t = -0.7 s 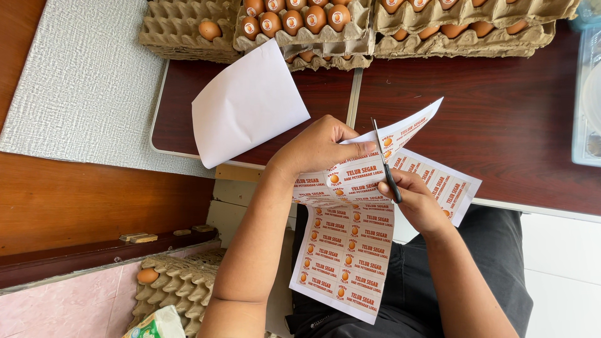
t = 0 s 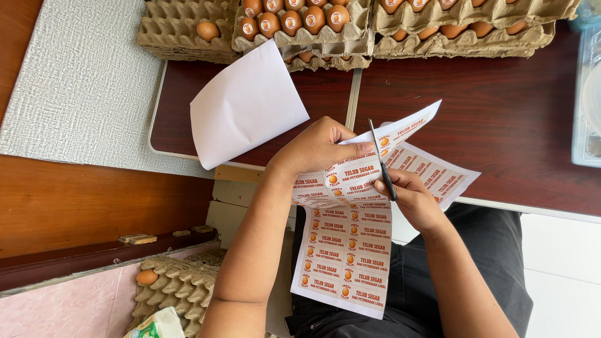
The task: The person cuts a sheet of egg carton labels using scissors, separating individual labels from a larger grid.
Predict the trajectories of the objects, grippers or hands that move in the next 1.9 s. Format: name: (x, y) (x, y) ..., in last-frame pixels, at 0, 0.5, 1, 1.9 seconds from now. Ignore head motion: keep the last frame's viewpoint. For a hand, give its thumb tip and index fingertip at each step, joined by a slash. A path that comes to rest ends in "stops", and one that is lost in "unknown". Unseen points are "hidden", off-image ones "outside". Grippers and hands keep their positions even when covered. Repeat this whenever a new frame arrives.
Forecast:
black-handled scissors: (383, 167) (399, 156) (448, 178) (460, 180)
printed egg label sheet: (346, 216) (345, 212) (339, 202) (370, 173)
white-backed egg label strip: (423, 161) (411, 144) (406, 158) (406, 158)
left hand: (365, 150)/(363, 158) (358, 145)/(354, 157) (337, 141)/(337, 153) (309, 124)/(291, 154)
right hand: (368, 179)/(376, 195) (385, 173)/(383, 186) (428, 207)/(403, 202) (436, 198)/(429, 186)

